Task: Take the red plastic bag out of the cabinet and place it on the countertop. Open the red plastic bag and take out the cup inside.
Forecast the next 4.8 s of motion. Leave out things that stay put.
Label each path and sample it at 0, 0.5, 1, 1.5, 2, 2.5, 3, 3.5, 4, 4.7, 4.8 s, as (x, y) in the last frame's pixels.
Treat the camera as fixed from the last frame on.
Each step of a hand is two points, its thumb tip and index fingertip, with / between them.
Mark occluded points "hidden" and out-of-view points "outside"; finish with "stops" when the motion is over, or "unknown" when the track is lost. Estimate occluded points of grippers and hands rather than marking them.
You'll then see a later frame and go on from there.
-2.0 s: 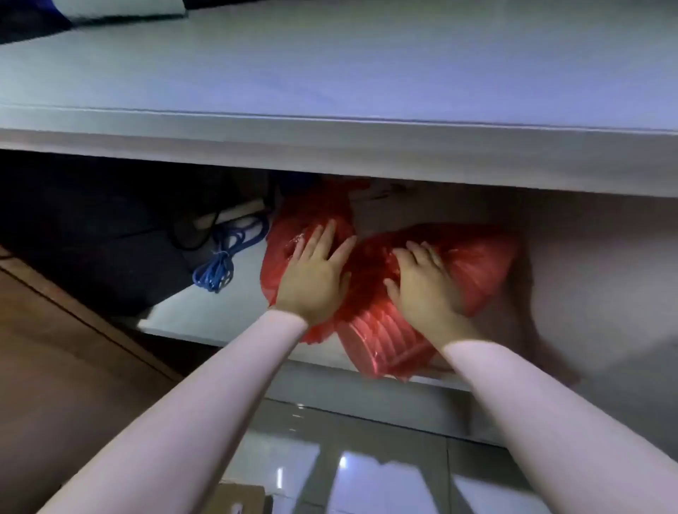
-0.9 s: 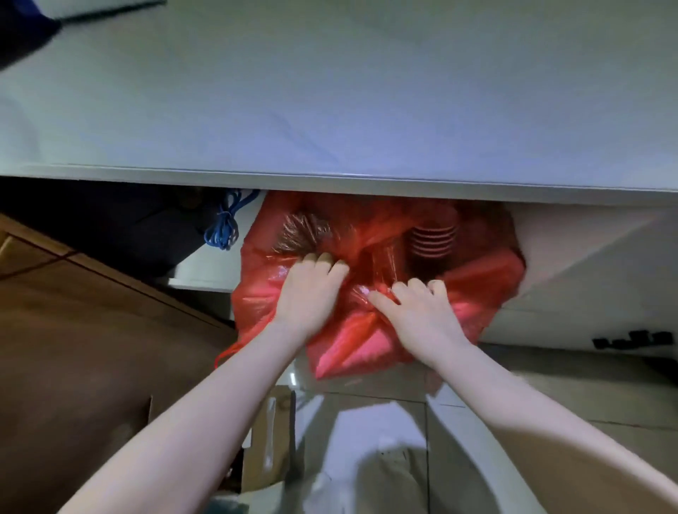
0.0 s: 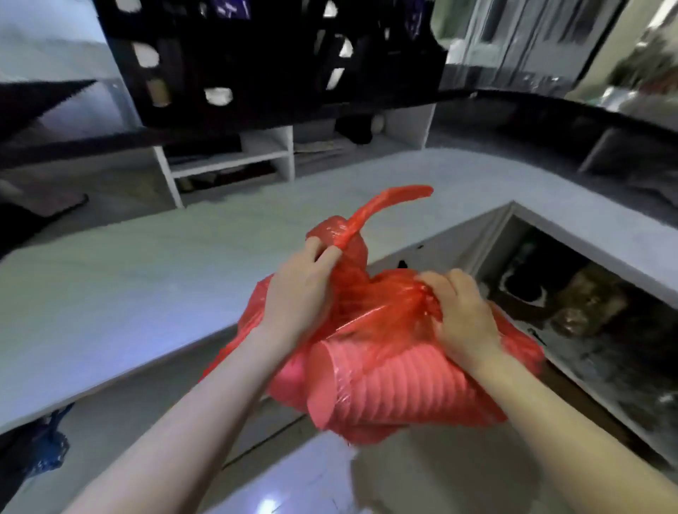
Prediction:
small red plastic bag: (286, 318) (364, 186) (346, 169) (351, 160) (361, 167) stops
large red plastic bag: (408, 360) (432, 221) (407, 176) (425, 164) (439, 163) (436, 164) (432, 161) (443, 156) (434, 165) (435, 153) (436, 152)
left hand: (321, 275)/(332, 263) (372, 149)/(383, 136) (350, 134)/(358, 126) (388, 144)/(377, 122) (421, 134)/(414, 127) (414, 138)/(410, 139) (398, 113)/(404, 114) (416, 123)/(424, 108) (401, 138)/(383, 118) (396, 126)/(389, 111) (398, 132)/(397, 120)
right hand: (424, 302)/(420, 280) (475, 162)/(461, 142) (433, 134)/(419, 120) (419, 135)/(419, 119) (435, 136)/(437, 128) (460, 123)/(466, 115) (441, 146)/(447, 145) (474, 119)/(471, 100) (465, 127)/(460, 128) (455, 127)/(453, 125) (463, 131)/(462, 128)

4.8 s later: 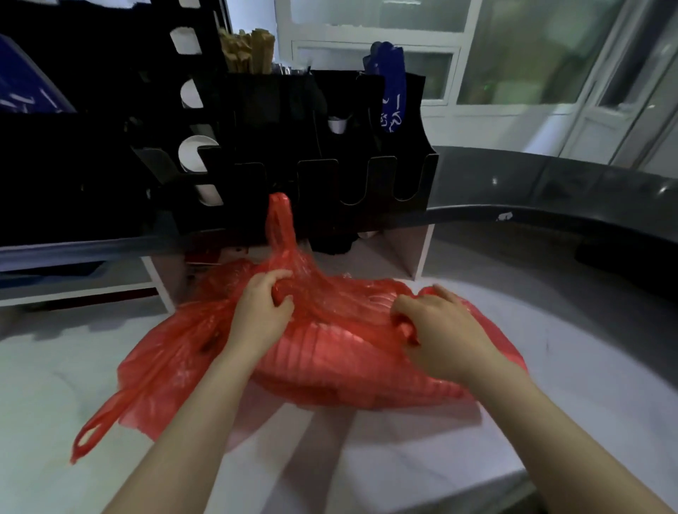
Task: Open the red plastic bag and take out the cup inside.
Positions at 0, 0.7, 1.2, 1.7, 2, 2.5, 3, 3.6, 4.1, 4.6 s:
small red plastic bag: (177, 352) (177, 352) (177, 352) (177, 352) (177, 352) (177, 352) (197, 354) (199, 388) (189, 378) (186, 384)
large red plastic bag: (366, 339) (394, 351) (389, 349) (395, 341) (407, 327) (435, 319) (419, 315) stops
stack of white paper cups: hidden (381, 365) (385, 354) (405, 353) (413, 333) (432, 322) stops
left hand: (288, 296)/(294, 272) (315, 357)/(326, 360) (375, 354)/(385, 325) (346, 382)/(345, 307) (367, 356)/(362, 286) (318, 317)/(307, 276) (190, 325)/(188, 294) (172, 332)/(160, 334) (72, 366)/(65, 351) (126, 340)/(122, 340)
right hand: (405, 329)/(398, 324) (438, 406)/(464, 419) (393, 373)/(387, 326) (453, 405)/(482, 341) (469, 373)/(480, 312) (366, 304)/(351, 280) (219, 310)/(238, 302) (233, 335)/(217, 327) (250, 292)/(240, 276) (228, 307)/(221, 299)

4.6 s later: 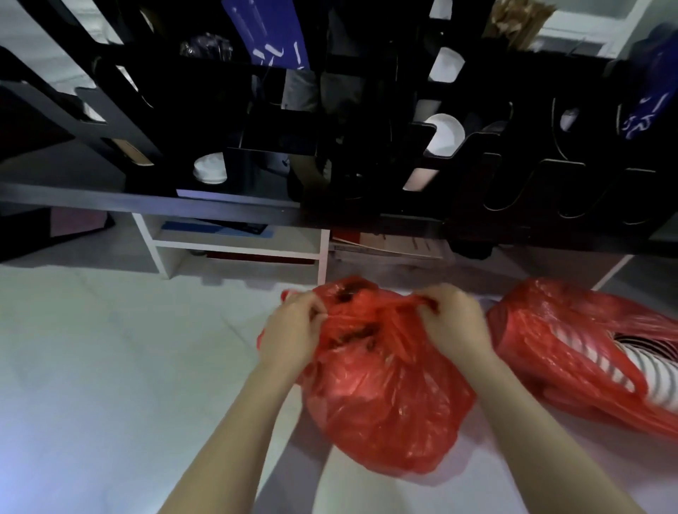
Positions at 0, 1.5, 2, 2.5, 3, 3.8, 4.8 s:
small red plastic bag: (381, 376) (374, 377) (372, 394) (412, 419) (419, 425) (398, 400) (370, 384)
left hand: (321, 314)/(323, 315) (271, 326)/(274, 285) (273, 360)/(278, 335) (350, 393)/(334, 342) (268, 403)/(274, 379) (308, 413)/(331, 336) (318, 344)/(313, 302)
right hand: (423, 304)/(413, 293) (432, 326)/(406, 275) (401, 371)/(430, 382) (465, 402)/(453, 361) (470, 460)/(453, 438) (426, 433)/(408, 338) (399, 393)/(364, 328)

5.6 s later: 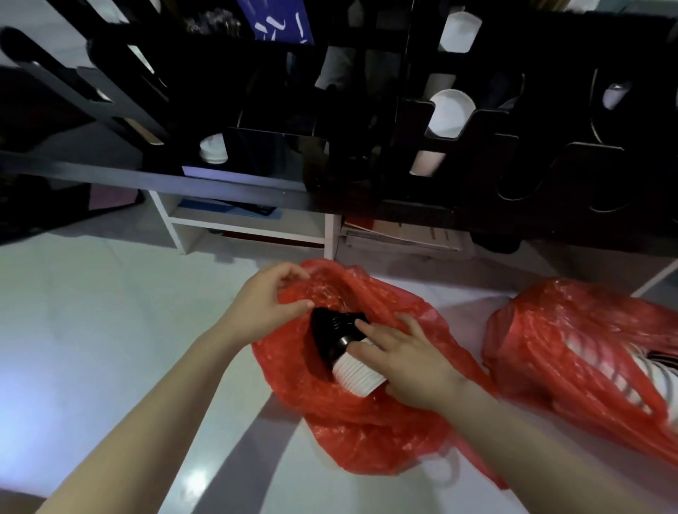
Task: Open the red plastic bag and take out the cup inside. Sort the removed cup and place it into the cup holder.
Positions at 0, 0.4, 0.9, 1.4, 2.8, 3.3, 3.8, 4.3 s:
small red plastic bag: (360, 376) (374, 375) (380, 377) (281, 292) stops
stack of white lids: (360, 371) (358, 364) (368, 343) (382, 265) (204, 104) (211, 131) (215, 126) (215, 126)
left hand: (312, 303)/(310, 279) (311, 328)/(323, 318) (339, 327)/(336, 306) (368, 271)/(364, 226) (184, 191)/(175, 130) (183, 191)/(175, 131) (182, 188)/(170, 124) (281, 264)/(289, 231)
right hand: (400, 379)/(354, 345) (395, 374)/(358, 348) (381, 361)/(392, 317) (399, 293)/(411, 212) (207, 137)/(196, 71) (215, 152)/(201, 103) (210, 147)/(208, 92) (367, 298)/(349, 293)

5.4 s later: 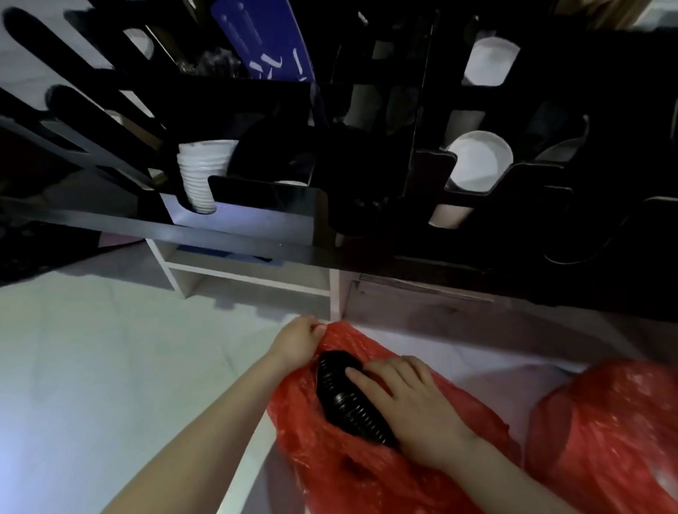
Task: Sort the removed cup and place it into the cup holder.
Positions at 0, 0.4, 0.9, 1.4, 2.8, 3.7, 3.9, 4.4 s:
small red plastic bag: (376, 440) (377, 473) (382, 486) (376, 475) (323, 410) stops
stack of black lids: (350, 397) (341, 421) (342, 436) (364, 413) outside outside outside outside
left hand: (321, 323)/(319, 331) (329, 350)/(330, 360) (322, 354)/(322, 365) (293, 387)/(295, 360) outside/(592, 357) outside outside outside
right hand: (386, 435)/(353, 372) (363, 466)/(325, 388) (356, 476)/(310, 412) (364, 440)/(364, 363) outside outside outside outside

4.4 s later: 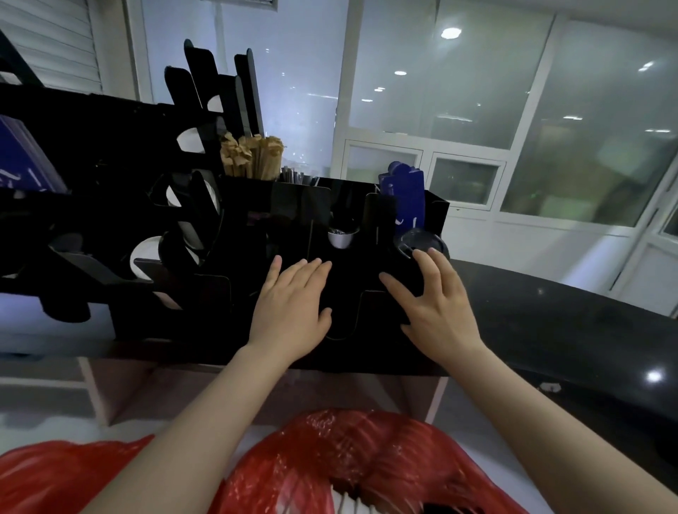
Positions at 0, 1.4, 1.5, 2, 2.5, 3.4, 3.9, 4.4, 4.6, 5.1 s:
large red plastic bag: (366, 466) (366, 466) (366, 466) outside outside outside outside outside outside outside
stack of black lids: (420, 260) (418, 298) stops
left hand: (330, 302)/(328, 253) (373, 433)/(383, 408) (368, 462)/(379, 450) outside/(339, 474) outside/(292, 483) outside outside outside outside outside/(288, 494)
right hand: (410, 319)/(393, 273) (433, 405)/(422, 374) (448, 457)/(436, 431) outside outside outside outside outside outside outside

